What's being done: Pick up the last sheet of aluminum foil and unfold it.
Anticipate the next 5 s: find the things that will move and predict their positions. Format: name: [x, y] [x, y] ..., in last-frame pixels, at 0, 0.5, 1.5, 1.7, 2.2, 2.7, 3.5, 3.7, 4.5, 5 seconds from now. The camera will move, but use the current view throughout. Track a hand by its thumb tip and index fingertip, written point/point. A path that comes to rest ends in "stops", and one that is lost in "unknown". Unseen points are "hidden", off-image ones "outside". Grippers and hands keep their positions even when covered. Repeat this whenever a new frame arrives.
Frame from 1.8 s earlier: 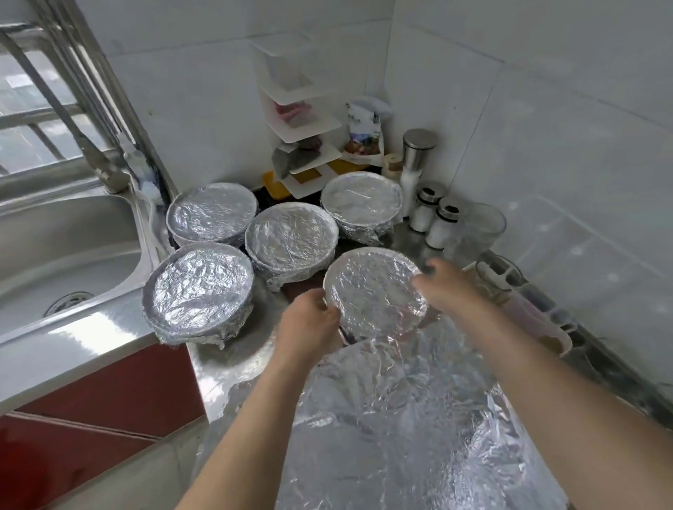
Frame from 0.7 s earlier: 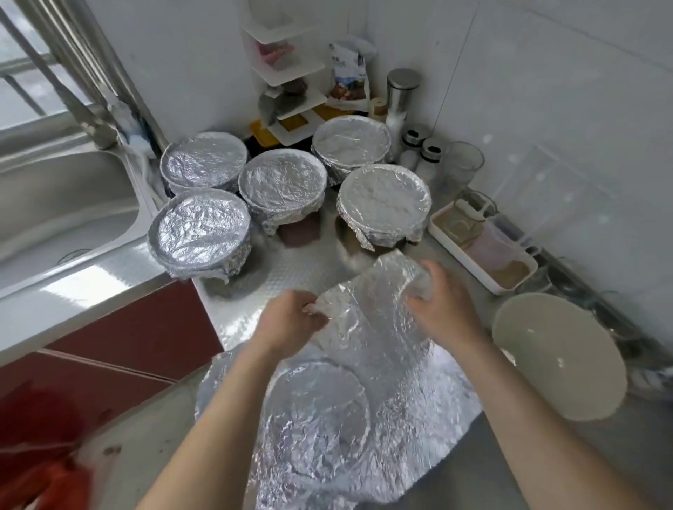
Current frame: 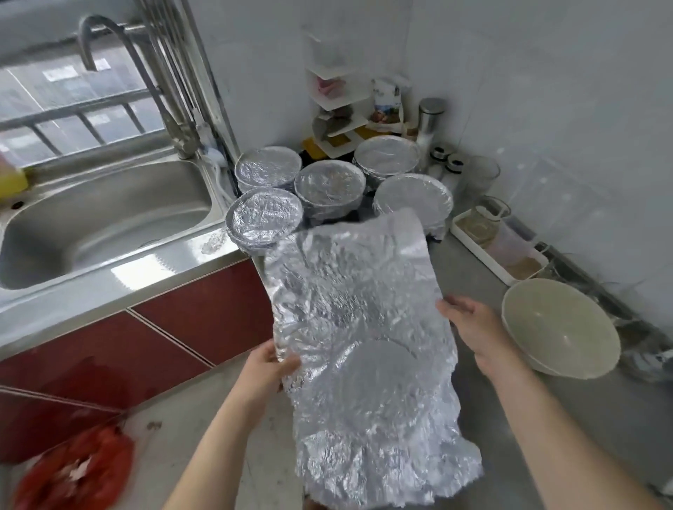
aluminum foil sheet: [366, 358] [381, 395] [379, 363] [382, 355] [395, 176] [374, 337] [379, 337] [381, 336] [380, 329] [360, 335]
left hand: [300, 361]/[301, 347] [313, 355]/[319, 340] [271, 311]/[268, 305] [264, 296]/[266, 300] [226, 233]/[236, 247] [307, 400]/[291, 395] [322, 403]/[321, 385] [321, 405]/[321, 379] [399, 381]/[397, 349] [376, 383]/[363, 350]
right hand: [434, 301]/[437, 299] [426, 329]/[451, 311] [444, 257]/[457, 249] [454, 244]/[465, 240] [524, 179]/[536, 166] [453, 373]/[462, 358] [450, 370]/[467, 348] [452, 370]/[466, 351] [461, 377]/[467, 360] [442, 348]/[465, 330]

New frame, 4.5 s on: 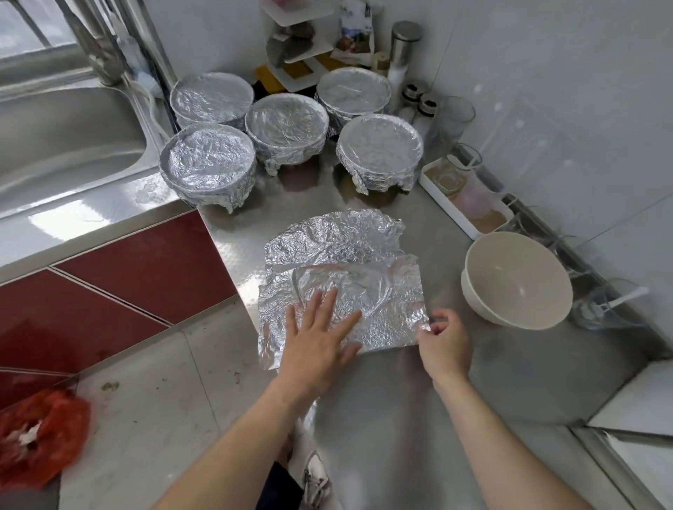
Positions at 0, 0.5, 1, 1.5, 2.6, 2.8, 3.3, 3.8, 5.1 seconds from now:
aluminum foil sheet: [341, 286] [319, 293] [310, 293] [317, 291] [322, 284] [328, 283] [331, 280] stops
left hand: [358, 338]/[358, 306] [335, 341]/[322, 308] [378, 315]/[373, 280] [384, 316]/[378, 282] [374, 321]/[367, 291] [373, 330]/[366, 294] [375, 333]/[364, 290] [339, 340]/[324, 298] [254, 225]/[247, 221]
right hand: [421, 332]/[428, 316] [405, 304]/[428, 286] [397, 309]/[408, 295] [407, 319]/[413, 305] [409, 302]/[412, 311] [409, 305]/[414, 309] [362, 307]/[371, 276] [357, 311]/[371, 277] [333, 274]/[345, 244]

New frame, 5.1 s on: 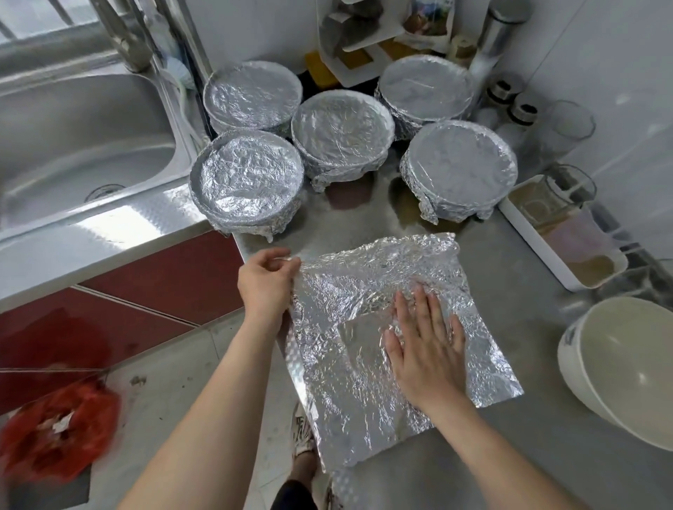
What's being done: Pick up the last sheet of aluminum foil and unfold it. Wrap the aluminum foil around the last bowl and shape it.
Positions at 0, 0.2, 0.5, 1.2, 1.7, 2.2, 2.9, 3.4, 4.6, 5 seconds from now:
aluminum foil sheet: [391, 342] [393, 342] [392, 333] [389, 331] [390, 335] [367, 336] [342, 358] [315, 243] [455, 356] [458, 314]
cream bowl: [626, 370] [626, 370] [626, 370] [626, 370] [626, 370] [642, 369] [533, 342] [451, 333] [434, 392] [434, 392]
left hand: [297, 258]/[288, 252] [335, 289]/[347, 268] [400, 349]/[399, 311] [392, 355]/[381, 311] [381, 358]/[365, 311] [404, 431]/[405, 391] [342, 438]/[355, 395] [294, 342]/[304, 382] [380, 325]/[398, 315] [368, 301]/[364, 293]
right hand: [391, 329]/[408, 291] [391, 328]/[406, 289] [392, 335]/[412, 290] [409, 328]/[429, 287] [416, 333]/[432, 288] [567, 381]/[567, 362] [523, 409]/[511, 410] [460, 402]/[436, 384] [549, 488]/[536, 422] [565, 440]/[555, 386]

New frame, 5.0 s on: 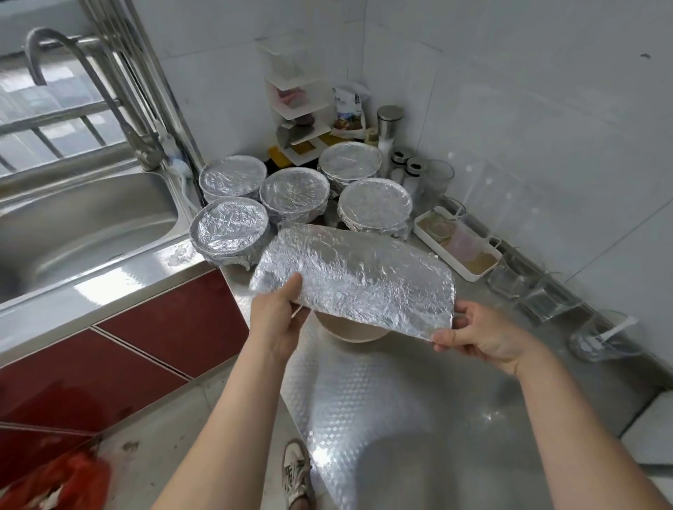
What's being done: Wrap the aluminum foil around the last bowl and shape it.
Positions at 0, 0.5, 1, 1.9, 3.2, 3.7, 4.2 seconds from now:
aluminum foil sheet: [357, 279] [364, 310] [376, 309] [354, 321] [346, 330] [343, 327] [338, 326]
left hand: [304, 279]/[302, 276] [293, 330]/[278, 317] [322, 305]/[299, 295] [305, 346]/[299, 356] [344, 378]/[347, 351] [332, 365]/[329, 351] [331, 373]/[330, 357]
right hand: [429, 345]/[424, 317] [429, 377]/[427, 357] [420, 302]/[464, 275] [359, 330]/[358, 300] [408, 362]/[409, 351] [407, 349]/[408, 338] [405, 345]/[402, 323]

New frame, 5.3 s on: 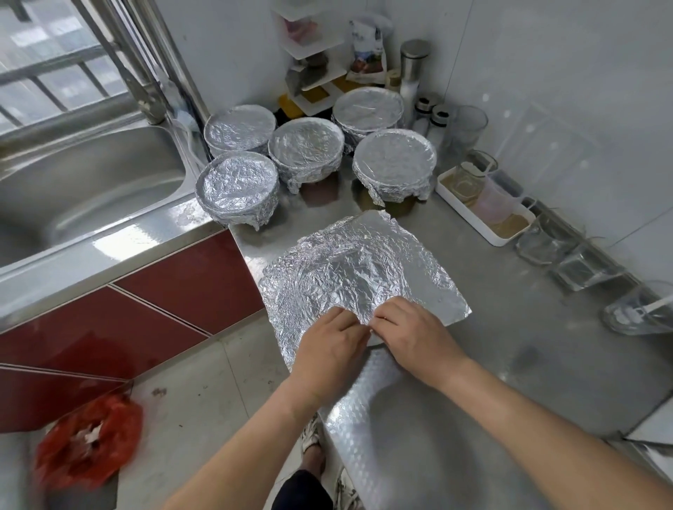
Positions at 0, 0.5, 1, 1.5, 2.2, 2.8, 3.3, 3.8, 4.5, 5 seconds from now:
aluminum foil sheet: [357, 282] [357, 289] [354, 285] [351, 281] [361, 294] [351, 294] [350, 288] [344, 291] stops
left hand: [367, 335]/[363, 340] [351, 347]/[356, 328] [358, 343]/[353, 334] [357, 338]/[348, 341] [365, 364]/[358, 358] [376, 350]/[374, 344] [369, 358]/[365, 353] [381, 354]/[371, 353] [386, 347]/[382, 343] [381, 352]/[376, 348]
right hand: [381, 330]/[376, 330] [398, 320]/[389, 326] [371, 339]/[371, 332] [387, 332]/[380, 336] [382, 362]/[377, 360] [413, 340]/[400, 335] [395, 353]/[385, 351] [401, 347]/[395, 340] [431, 326]/[413, 318] [394, 351]/[390, 345]

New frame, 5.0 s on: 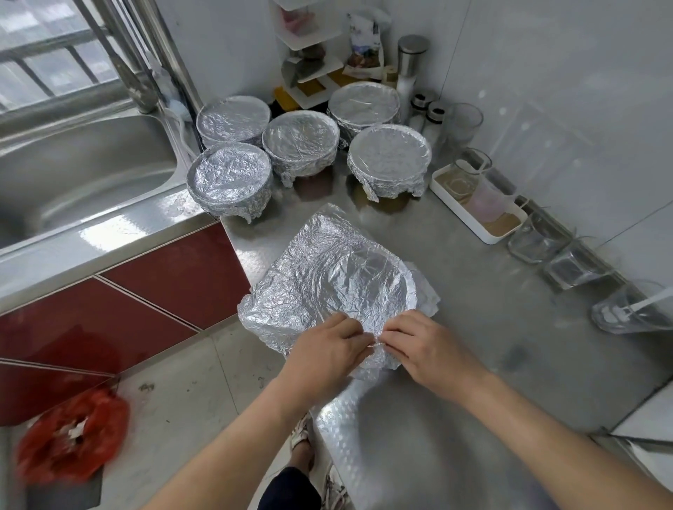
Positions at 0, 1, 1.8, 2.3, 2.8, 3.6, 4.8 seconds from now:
aluminum foil sheet: [336, 290] [339, 294] [339, 293] [346, 303] [349, 300] [349, 297] [361, 287]
left hand: [372, 347]/[367, 343] [339, 349]/[356, 315] [360, 340]/[362, 333] [368, 327]/[368, 307] [365, 340]/[361, 331] [388, 338]/[383, 333] [369, 334]/[365, 335]
right hand: [385, 346]/[381, 340] [414, 332]/[397, 337] [382, 335]/[381, 341] [420, 326]/[398, 314] [408, 336]/[389, 328] [414, 329]/[402, 326] [401, 321]/[398, 325]

